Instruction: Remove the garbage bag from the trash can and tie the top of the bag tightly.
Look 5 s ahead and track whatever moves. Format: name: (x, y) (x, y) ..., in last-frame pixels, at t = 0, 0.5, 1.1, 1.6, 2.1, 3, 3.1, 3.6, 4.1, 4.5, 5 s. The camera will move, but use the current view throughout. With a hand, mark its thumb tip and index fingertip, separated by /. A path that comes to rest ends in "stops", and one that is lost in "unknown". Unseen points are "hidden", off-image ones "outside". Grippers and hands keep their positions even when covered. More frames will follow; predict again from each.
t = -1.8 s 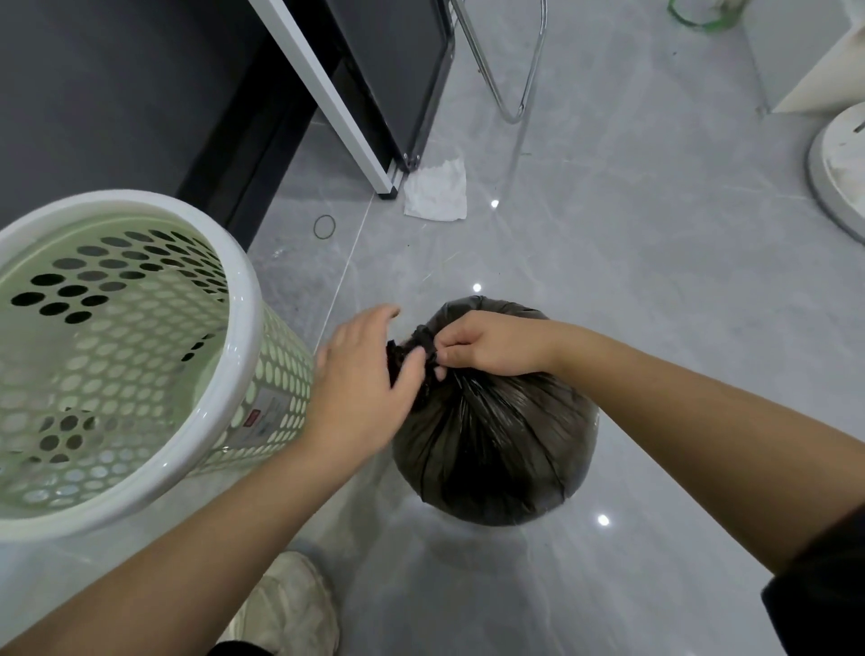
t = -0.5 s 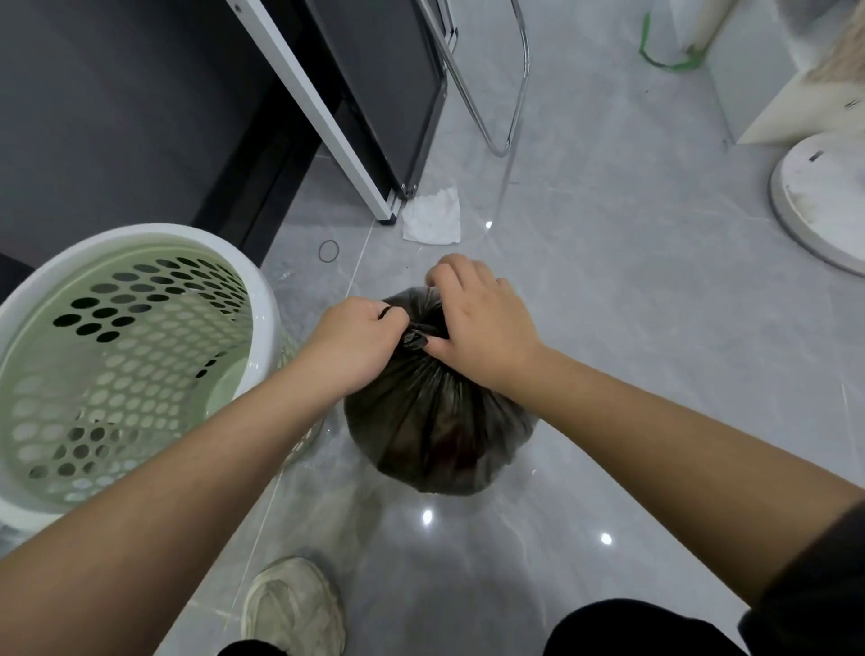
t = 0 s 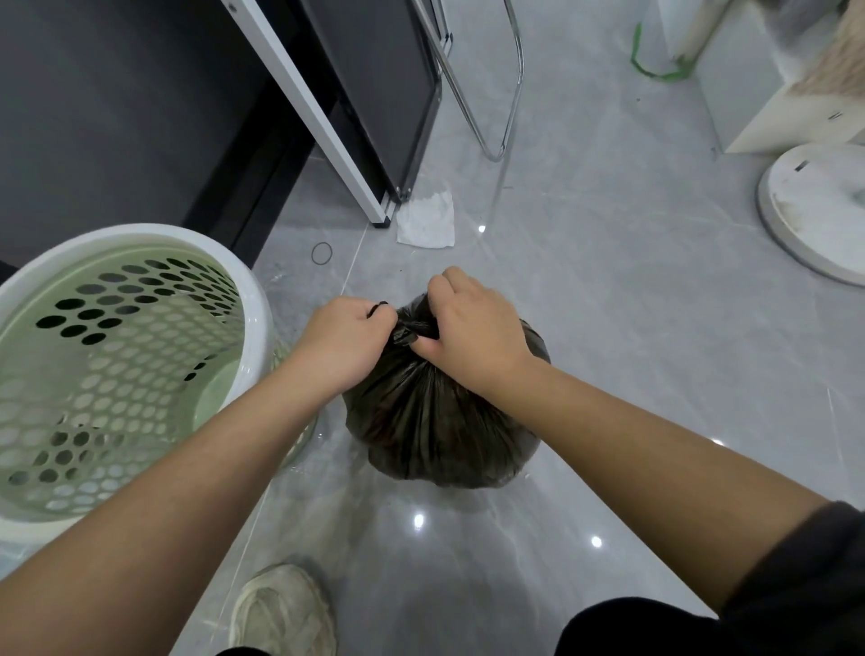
round full black garbage bag: (443, 402) (423, 385) (437, 414) (418, 405) (425, 403) (421, 437) (428, 421) (428, 398) (421, 382) (447, 397) (450, 405)
left hand: (388, 307)/(375, 336) (380, 305)/(366, 332) (382, 305)/(371, 335) (386, 315)/(373, 340) (401, 319)/(386, 351) (398, 323)/(403, 329) (390, 355)/(400, 360) (442, 366)/(451, 375) (407, 350)/(414, 350) (424, 370)/(428, 365) (442, 384)/(455, 361)
right hand: (408, 331)/(434, 303) (399, 335)/(429, 305) (397, 338)/(430, 322) (401, 354)/(425, 345) (418, 355)/(416, 355) (434, 402)/(450, 412) (429, 373)/(451, 401) (432, 351)/(416, 352) (428, 356)/(421, 345) (440, 376)/(443, 373) (447, 394)/(450, 390)

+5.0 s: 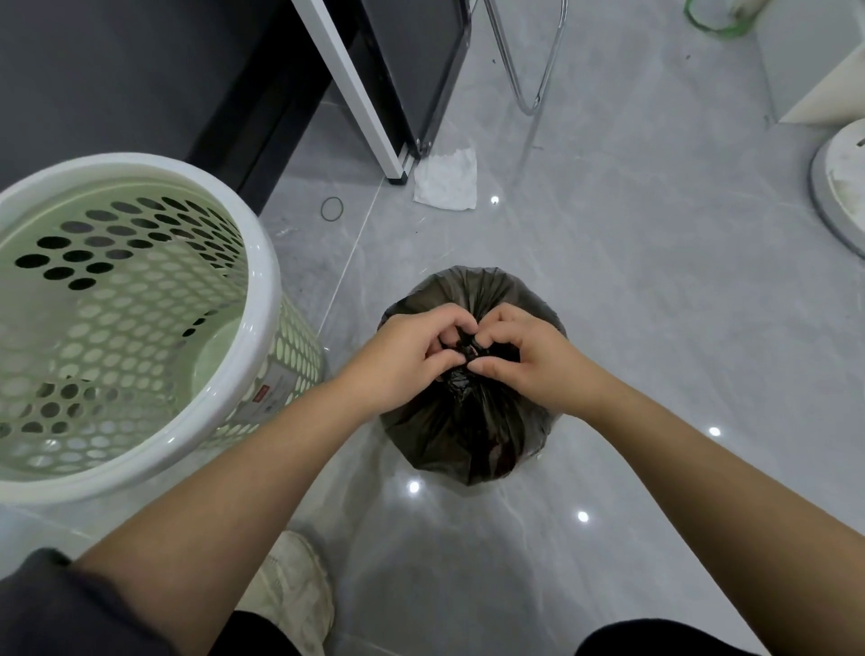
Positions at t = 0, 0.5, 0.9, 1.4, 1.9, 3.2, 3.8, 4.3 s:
round full black garbage bag: (470, 379) (473, 379) (477, 376) (478, 375) (487, 374) (491, 373) (498, 362) outside
left hand: (462, 355)/(478, 331) (479, 351)/(481, 350) (467, 337)/(489, 342) (476, 347)/(488, 349) (488, 346)/(493, 350) (493, 338)/(497, 344) (498, 311)/(500, 309) unknown
right hand: (468, 366)/(471, 362) (482, 372)/(478, 360) (489, 364)/(488, 359) (489, 360)/(485, 349) (503, 337)/(500, 336) (511, 341)/(511, 339) (516, 325)/(518, 316) outside

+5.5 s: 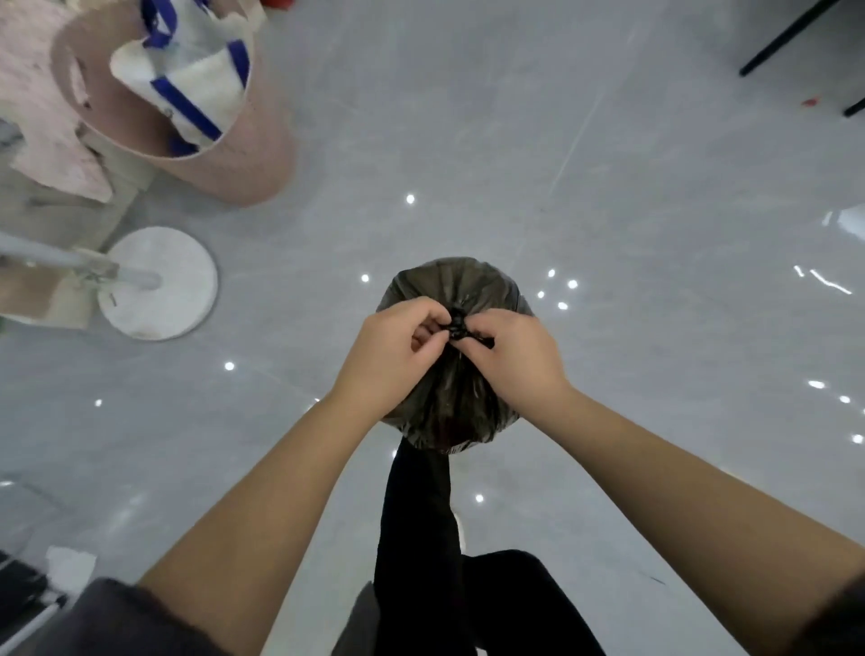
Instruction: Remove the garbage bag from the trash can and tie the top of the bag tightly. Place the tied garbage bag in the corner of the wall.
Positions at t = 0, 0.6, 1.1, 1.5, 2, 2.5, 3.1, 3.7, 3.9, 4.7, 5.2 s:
round full black garbage bag: (453, 356) (603, 69) outside outside outside outside outside stops
left hand: (443, 335)/(450, 325) outside outside outside outside outside outside outside outside outside outside
right hand: (459, 335)/(478, 354) outside outside outside outside outside outside outside outside outside outside

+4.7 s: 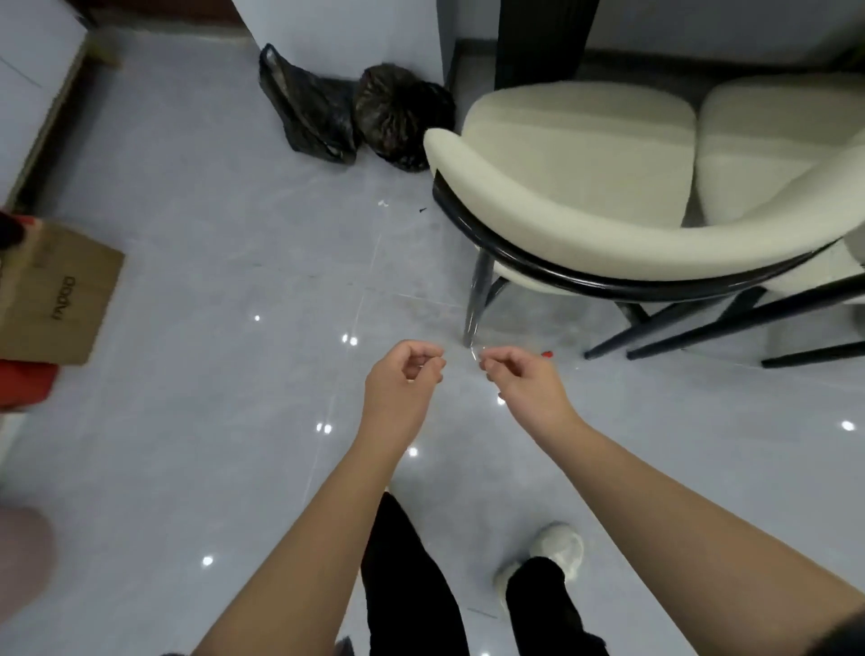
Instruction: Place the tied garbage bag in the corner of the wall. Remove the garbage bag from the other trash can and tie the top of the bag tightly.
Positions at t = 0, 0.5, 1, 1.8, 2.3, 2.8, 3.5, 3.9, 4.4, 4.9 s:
left hand: (440, 363)/(446, 355) (631, 427)/(639, 418) outside outside outside outside outside outside outside outside
right hand: (488, 362)/(477, 357) (659, 393)/(642, 394) outside outside outside outside outside outside outside outside

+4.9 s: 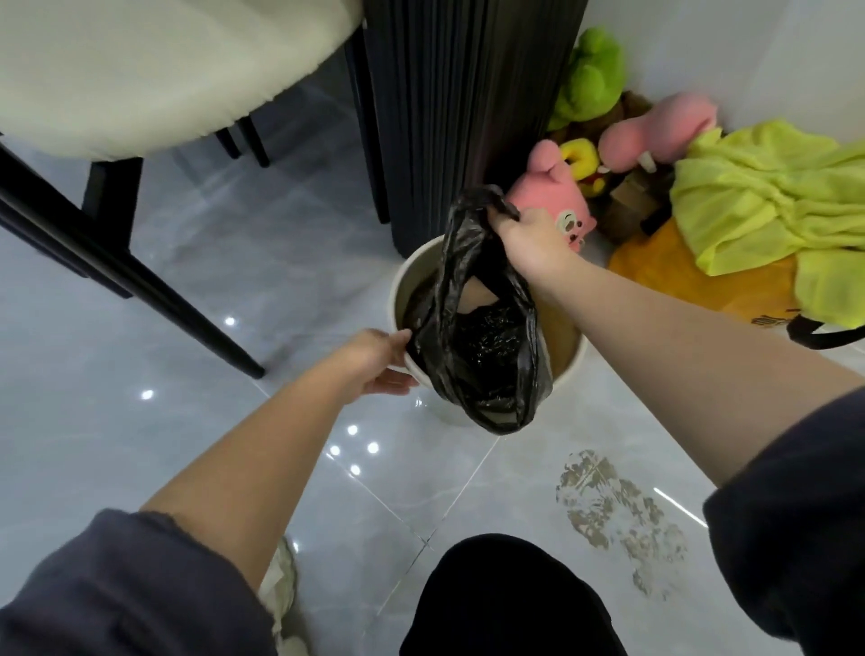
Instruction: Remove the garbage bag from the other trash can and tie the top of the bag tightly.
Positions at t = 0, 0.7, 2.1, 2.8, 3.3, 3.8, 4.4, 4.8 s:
loosely filled black garbage bag: (478, 322) (506, 228) (206, 293) (267, 371) (285, 397) (294, 404) (306, 400) (305, 390)
left hand: (407, 335)/(410, 353) (425, 305)/(411, 290) (144, 318)/(143, 293) (183, 336)/(199, 354) (282, 386)/(283, 342) (317, 381)/(304, 355) (268, 374)/(284, 372) (254, 332)/(258, 341)
right hand: (488, 211)/(487, 241) (499, 16)/(491, 45) (178, 168)/(179, 204) (281, 306)/(288, 336) (270, 326)/(271, 336) (296, 323)/(269, 338) (341, 371)/(355, 315) (320, 323)/(309, 320)

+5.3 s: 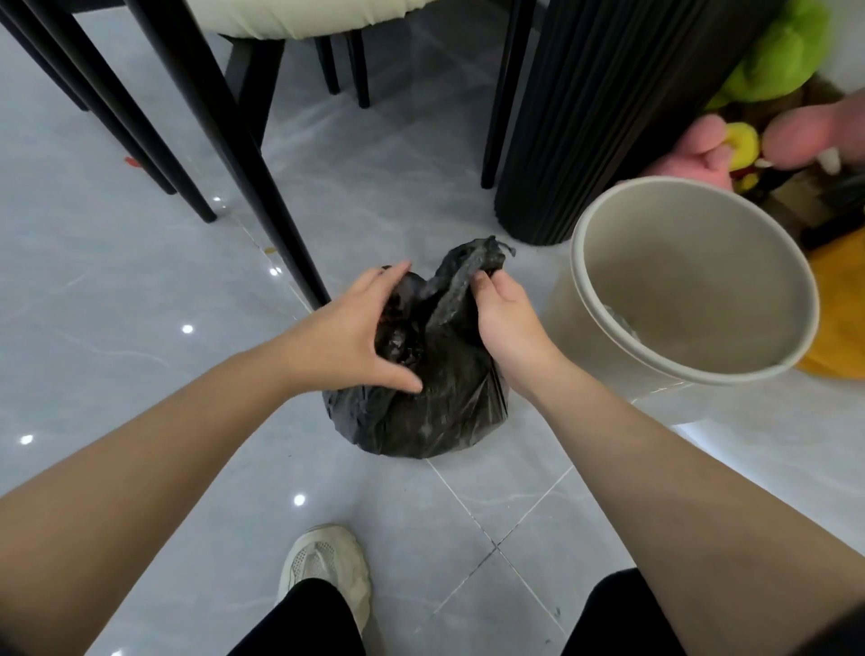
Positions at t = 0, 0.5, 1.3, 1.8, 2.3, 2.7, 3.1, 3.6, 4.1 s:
loosely filled black garbage bag: (427, 365) (425, 358) (427, 397) (428, 391) (424, 404) (458, 415) (449, 388) (438, 388) (430, 383)
left hand: (420, 381)/(411, 262) (375, 292)/(378, 292) (406, 276)/(399, 273) (409, 278)/(412, 288) (459, 416)/(448, 317) (476, 358)/(473, 362) (466, 329)/(468, 338) (476, 317)/(470, 313) (462, 301)/(465, 305)
right hand: (472, 268)/(450, 285) (474, 263)/(461, 286) (441, 294)/(434, 299) (423, 294)/(413, 318) (446, 302)/(432, 315) (470, 301)/(462, 299) (489, 356)/(503, 329) (429, 367)/(434, 332) (446, 328)/(430, 326)

